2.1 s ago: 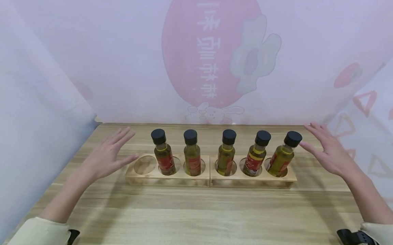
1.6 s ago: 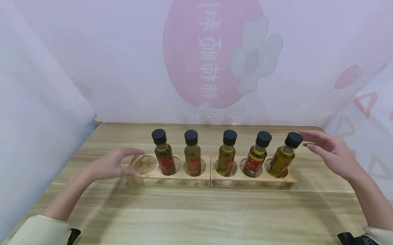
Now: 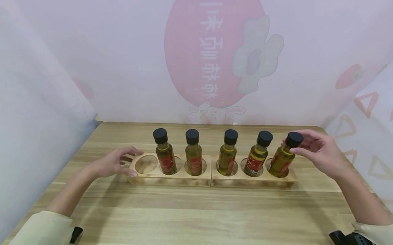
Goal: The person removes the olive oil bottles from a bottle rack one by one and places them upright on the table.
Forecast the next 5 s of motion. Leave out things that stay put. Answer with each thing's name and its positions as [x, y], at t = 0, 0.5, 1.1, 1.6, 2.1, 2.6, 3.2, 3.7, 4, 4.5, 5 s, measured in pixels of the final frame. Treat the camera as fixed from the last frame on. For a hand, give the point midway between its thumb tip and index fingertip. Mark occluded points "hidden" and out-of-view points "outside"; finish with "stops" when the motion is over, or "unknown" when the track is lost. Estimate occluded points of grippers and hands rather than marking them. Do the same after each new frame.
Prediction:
olive oil bottle with black cap: [284, 157] [285, 156] [289, 153] [293, 149] [296, 139] [294, 132] [287, 131] [283, 133] [281, 134] stops
right hand: [280, 143] [281, 142] [290, 135] [295, 130] [299, 119] [297, 114] [286, 116] [282, 118] [280, 119] [278, 119] [275, 117]

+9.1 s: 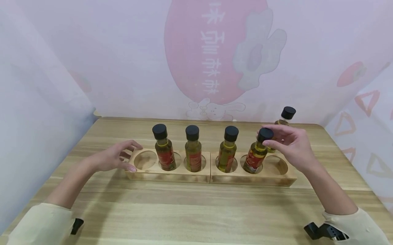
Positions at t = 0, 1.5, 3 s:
olive oil bottle with black cap: [258, 152] [259, 149] [263, 134]
right hand: [254, 136] [256, 131] [265, 111]

